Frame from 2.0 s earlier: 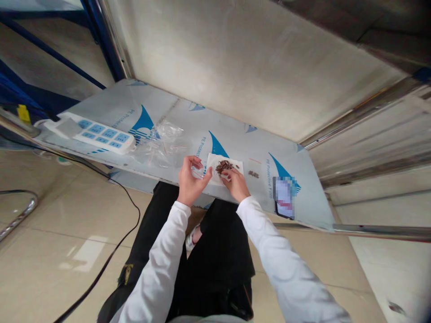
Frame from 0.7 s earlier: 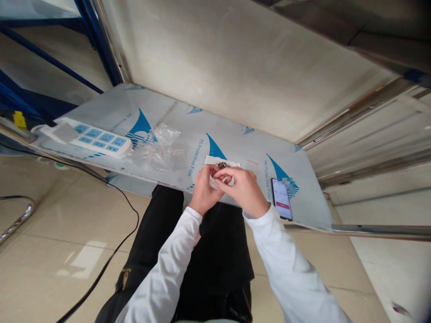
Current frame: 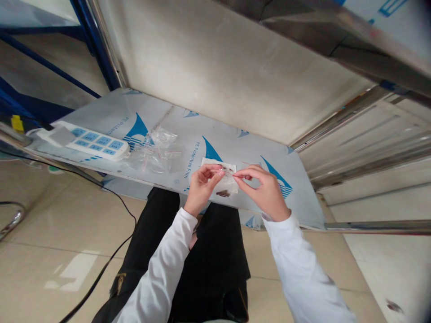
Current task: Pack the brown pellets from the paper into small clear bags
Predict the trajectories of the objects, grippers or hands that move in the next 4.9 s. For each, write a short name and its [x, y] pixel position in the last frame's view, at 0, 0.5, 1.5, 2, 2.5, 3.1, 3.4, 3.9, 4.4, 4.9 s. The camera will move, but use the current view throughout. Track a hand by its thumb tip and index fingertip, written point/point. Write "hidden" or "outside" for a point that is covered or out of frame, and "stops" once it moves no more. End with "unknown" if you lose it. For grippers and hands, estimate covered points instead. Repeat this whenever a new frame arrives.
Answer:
small clear zip bag: [225, 185] [234, 188] [259, 205] [260, 207] [261, 207] [258, 210] [255, 207] [244, 197] [240, 188] [239, 193]
left hand: [225, 172]/[220, 168] [229, 179]/[228, 182] [250, 188]/[247, 188] [252, 196]/[250, 194] [253, 197]/[254, 193] [253, 212]/[242, 211] [245, 184]/[236, 196] [243, 185]/[238, 186] [243, 177]/[239, 181] [246, 184]/[241, 183]
right hand: [236, 178]/[234, 176] [238, 181]/[240, 173] [254, 192]/[250, 190] [257, 195]/[253, 193] [257, 194]/[254, 193] [253, 206]/[249, 204] [250, 199]/[246, 197] [250, 182]/[246, 181] [248, 180]/[245, 180] [250, 183]/[248, 185]

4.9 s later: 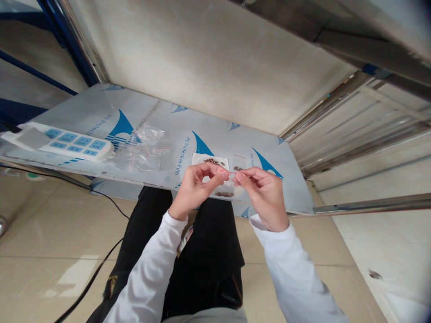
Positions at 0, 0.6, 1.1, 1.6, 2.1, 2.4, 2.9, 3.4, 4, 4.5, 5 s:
small clear zip bag: [226, 186] [228, 189] [229, 187] [229, 188] [240, 178] [241, 165] stops
small clear zip bag: hidden hidden hidden hidden hidden hidden [165, 158] [175, 159] [201, 176] [215, 176] [214, 181]
left hand: [232, 176]/[228, 176] [234, 180]/[231, 179] [228, 176]/[224, 179] [226, 177]/[224, 182] [209, 164]/[210, 169] [178, 156]/[180, 159] [135, 160]/[135, 165] [158, 158]/[163, 165] [204, 168]/[205, 170] [223, 196]/[219, 157] [218, 190]/[217, 174]
right hand: [236, 175]/[235, 178] [236, 180]/[236, 182] [243, 178]/[242, 180] [238, 180]/[238, 180] [248, 165]/[246, 163] [249, 155]/[251, 155] [167, 152]/[173, 149] [177, 150]/[179, 151] [206, 168]/[205, 165] [220, 174]/[217, 176] [218, 180]/[216, 179]

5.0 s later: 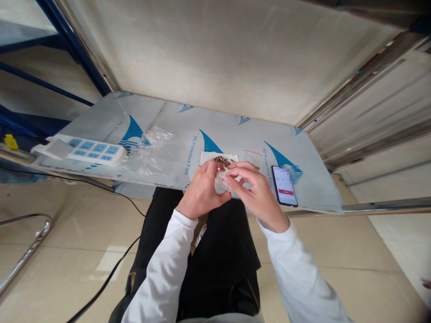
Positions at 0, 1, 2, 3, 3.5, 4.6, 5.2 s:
small clear zip bag: [221, 180] [191, 172] [206, 178] [200, 174] stops
left hand: [226, 189]/[224, 172] [199, 172]/[193, 167] [213, 178]/[210, 170] [209, 173]/[202, 168] [211, 174]/[205, 169] [214, 176]/[209, 169] [211, 174]/[205, 168]
right hand: [225, 179]/[223, 178] [224, 164]/[221, 161] [206, 178]/[203, 182] [230, 168]/[226, 166] [231, 166]/[227, 166] [214, 164]/[208, 163] [219, 167]/[219, 165]

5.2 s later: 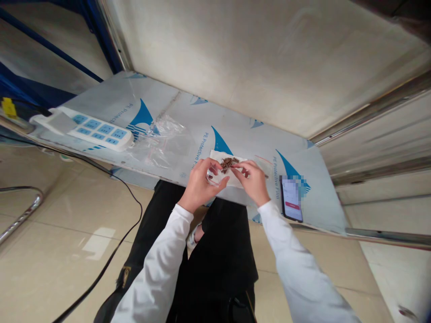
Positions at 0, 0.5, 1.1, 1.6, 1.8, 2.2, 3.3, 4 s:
small clear zip bag: [214, 177] [228, 176] [239, 180] [238, 183] [238, 188] [240, 189] [244, 194] [250, 199]
left hand: [226, 177]/[220, 170] [244, 190]/[233, 167] [249, 174]/[244, 176] [247, 173]/[242, 176] [253, 182]/[249, 180] [255, 184]/[251, 182] [252, 190]/[250, 187] [261, 192]/[256, 194]
right hand: [233, 170]/[231, 168] [235, 187]/[232, 187] [262, 184]/[263, 163] [257, 179]/[253, 175] [256, 184]/[254, 183] [259, 186]/[257, 186] [254, 190]/[253, 191] [262, 192]/[258, 190]

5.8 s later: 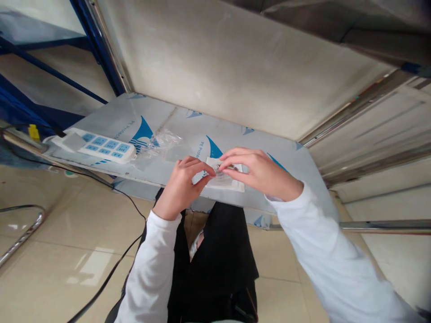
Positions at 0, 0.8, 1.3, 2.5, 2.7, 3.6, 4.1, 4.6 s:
small clear zip bag: [218, 178] [224, 191] [237, 195] [210, 180] [214, 180] [203, 177] [203, 177] [216, 183]
left hand: [213, 176]/[214, 177] [226, 176]/[226, 179] [240, 202]/[241, 185] [220, 184]/[216, 173] [226, 182]/[223, 172] [215, 177]/[209, 169] [216, 178]/[210, 170] [222, 185]/[224, 176]
right hand: [228, 172]/[219, 172] [230, 194]/[223, 189] [235, 198]/[233, 195] [235, 165]/[235, 163] [220, 181]/[219, 175] [222, 178]/[219, 178] [225, 177]/[225, 176] [218, 178]/[219, 176]

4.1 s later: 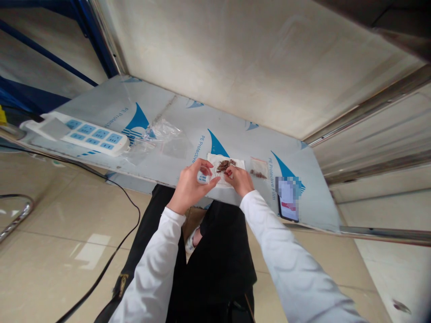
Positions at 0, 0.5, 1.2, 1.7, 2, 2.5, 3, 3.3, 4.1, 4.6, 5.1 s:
small clear zip bag: [203, 177] [217, 183] [206, 179] [211, 181] [220, 185] [233, 185] [238, 191] [242, 192] [245, 198] [245, 199] [248, 197]
left hand: [218, 178]/[212, 169] [224, 187]/[227, 176] [219, 180]/[214, 170] [224, 182]/[219, 172] [230, 188]/[231, 177] [234, 177]/[230, 173] [242, 177]/[238, 179] [244, 182]/[240, 181] [251, 190]/[247, 187] [248, 189]/[245, 189] [244, 187]/[239, 190]
right hand: [226, 175]/[226, 174] [221, 179]/[222, 176] [232, 171]/[232, 169] [232, 170]/[233, 171] [226, 187]/[223, 187] [246, 188]/[244, 186] [250, 182]/[248, 177] [250, 185]/[249, 182] [255, 191]/[253, 191] [256, 192]/[256, 190] [257, 188]/[256, 189]

